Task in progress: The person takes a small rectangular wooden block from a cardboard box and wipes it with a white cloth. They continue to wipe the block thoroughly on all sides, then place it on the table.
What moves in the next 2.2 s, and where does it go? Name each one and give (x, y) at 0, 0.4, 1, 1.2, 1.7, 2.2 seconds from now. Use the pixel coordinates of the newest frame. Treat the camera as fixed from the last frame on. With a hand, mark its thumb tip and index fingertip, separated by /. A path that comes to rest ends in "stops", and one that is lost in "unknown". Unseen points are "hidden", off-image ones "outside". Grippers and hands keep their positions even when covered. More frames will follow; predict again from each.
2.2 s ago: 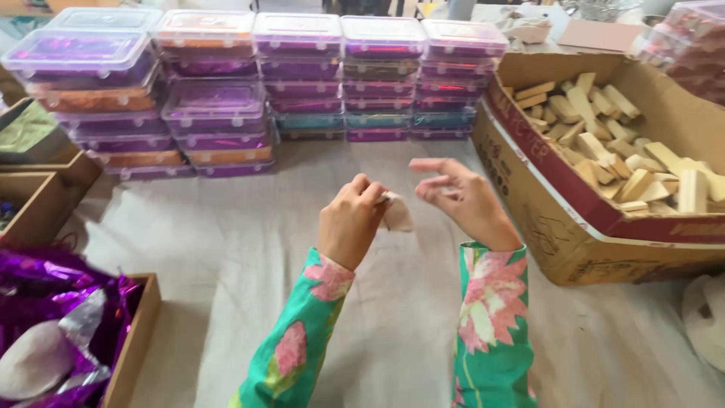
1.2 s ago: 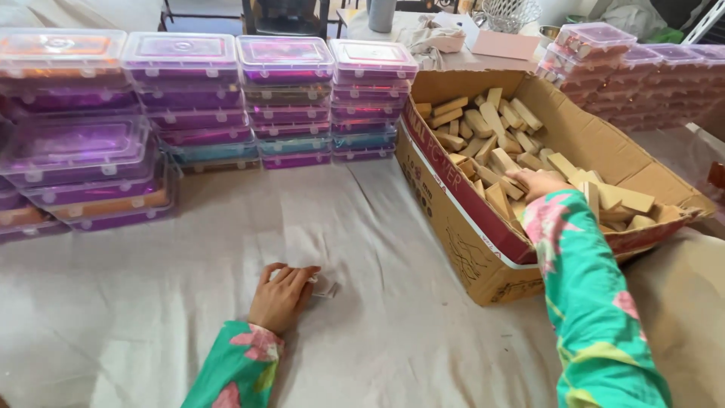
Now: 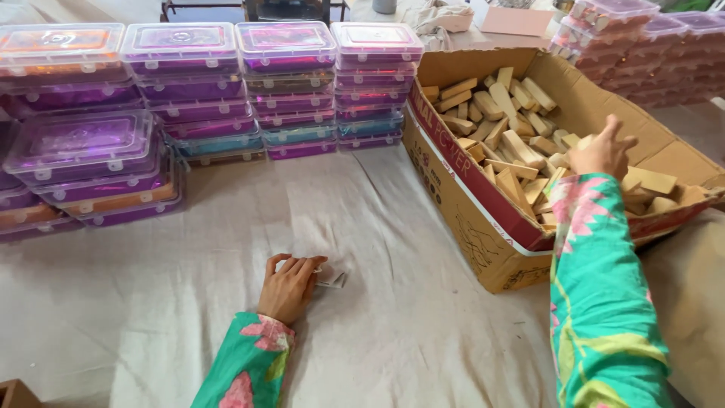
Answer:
small white cloth: (332, 278) (326, 281) (321, 282) (289, 263) (212, 253) (218, 243)
grooved wooden block: hidden hidden (591, 113) (530, 139) (244, 308) (271, 312)
grooved wooden block: hidden hidden (605, 72) (535, 84) (242, 296) (254, 293)
left hand: (316, 273)/(323, 259) (309, 275)/(316, 262) (302, 275)/(310, 262) (271, 269)/(273, 254) (189, 260)/(184, 253) (197, 251)/(192, 243)
right hand: (576, 150)/(610, 119) (549, 185)/(549, 171) (585, 112)/(590, 80) (501, 115)/(522, 96) (256, 319)/(227, 292) (267, 335)/(267, 282)

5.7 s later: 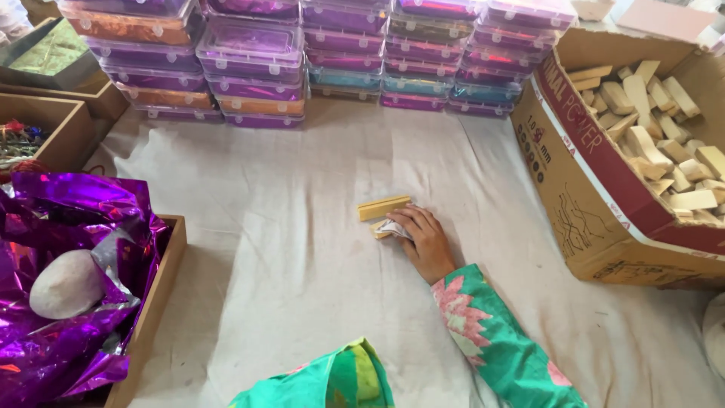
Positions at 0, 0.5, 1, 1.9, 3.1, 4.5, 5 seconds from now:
small white cloth: (393, 229) (393, 227) (388, 236) (422, 209) (403, 222) (411, 224) (404, 227)
grooved wooden block: (385, 229) (382, 227) (379, 236) (402, 222) (386, 227) stops
right hand: (399, 238)/(391, 215) (398, 238)/(390, 214) (397, 246)/(389, 222) (426, 219)/(422, 202) (415, 239)/(395, 223) (423, 236)/(406, 219) (418, 240)/(400, 223)

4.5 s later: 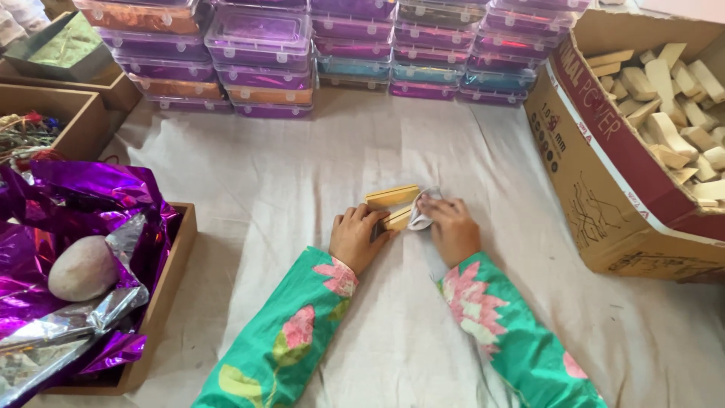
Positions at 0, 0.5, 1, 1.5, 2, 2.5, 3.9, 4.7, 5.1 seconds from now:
small white cloth: (420, 213) (413, 216) (396, 219) (396, 220) (411, 216) (420, 212) (434, 205) (405, 215) (423, 205)
grooved wooden block: (400, 219) (397, 219) (414, 210) (412, 210) (395, 220) (400, 218) (406, 214) (393, 217) (401, 214)
right hand: (432, 225)/(415, 208) (427, 229)/(409, 213) (411, 236)/(393, 220) (411, 236)/(391, 221) (420, 231)/(402, 215) (429, 224)/(413, 207) (443, 214)/(431, 196) (423, 229)/(407, 212) (434, 222)/(417, 205)

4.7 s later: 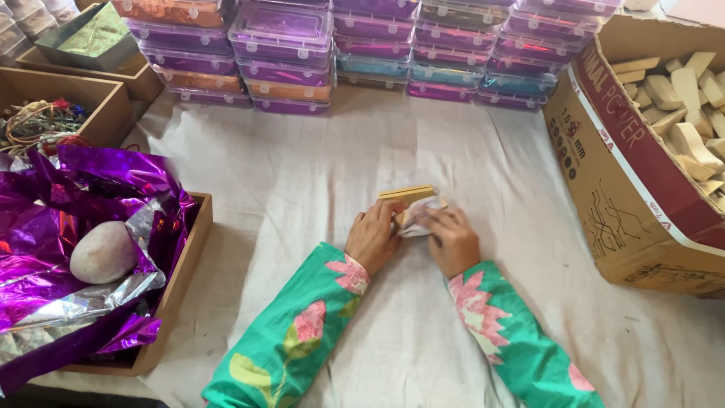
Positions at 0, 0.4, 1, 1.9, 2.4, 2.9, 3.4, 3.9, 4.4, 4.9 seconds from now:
small white cloth: (419, 216) (438, 207) (407, 219) (406, 220) (407, 220) (408, 221) (415, 216) (421, 213) (428, 211) (423, 214)
grooved wooden block: (408, 218) (416, 216) (427, 208) (428, 208) (429, 209) (431, 209) (422, 212) (408, 216) stops
right hand: (437, 231)/(422, 214) (448, 225)/(433, 207) (423, 238)/(408, 224) (423, 239)/(410, 224) (422, 240)/(407, 225) (423, 238)/(411, 226) (429, 236)/(415, 221) (433, 231)/(419, 215) stops

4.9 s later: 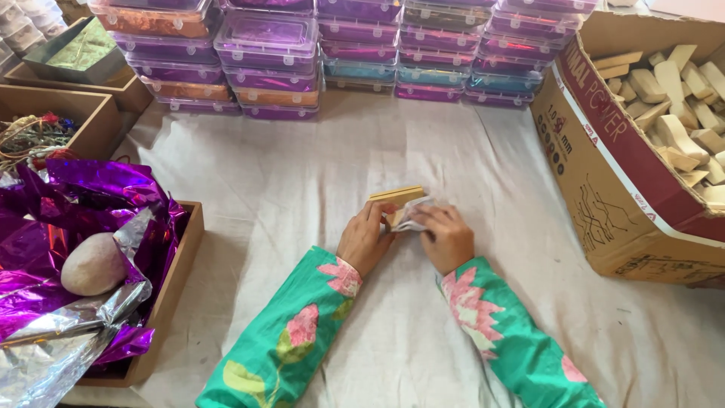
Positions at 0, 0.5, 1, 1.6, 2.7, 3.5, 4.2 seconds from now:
small white cloth: (413, 214) (450, 204) (428, 211) (424, 213) (404, 224) (428, 214) (410, 217)
grooved wooden block: (400, 216) (410, 211) (407, 217) (407, 215) (420, 209) (407, 213) (406, 214)
left hand: (394, 236)/(392, 208) (392, 228)/(391, 200) (399, 235)/(393, 217) (401, 237)/(391, 223) (393, 232)/(388, 204) stops
right hand: (424, 231)/(409, 217) (458, 208)/(451, 186) (439, 225)/(423, 209) (436, 225)/(421, 204) (419, 239)/(404, 223) (440, 228)/(425, 209) (419, 233)/(403, 218)

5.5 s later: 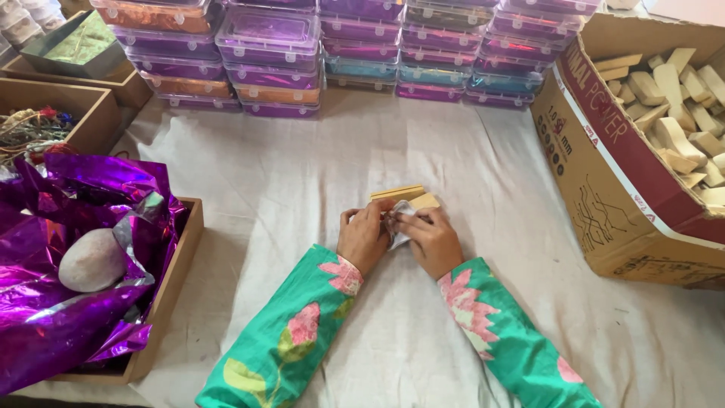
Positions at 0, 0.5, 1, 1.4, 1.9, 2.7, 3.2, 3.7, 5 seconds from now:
small white cloth: (401, 221) (403, 218) (410, 212) (401, 221) (401, 221) (421, 204) (420, 208) (430, 202) (419, 202)
grooved wooden block: (417, 205) (417, 205) (405, 211) (417, 205) (416, 205) (400, 213) stops
right hand: (416, 235)/(398, 222) (419, 234)/(401, 219) (423, 230)/(402, 211) (416, 236)/(393, 222) (419, 236)/(398, 219) (425, 228)/(410, 208) (425, 228)/(406, 209) (431, 225)/(412, 203) (422, 225)/(407, 204)

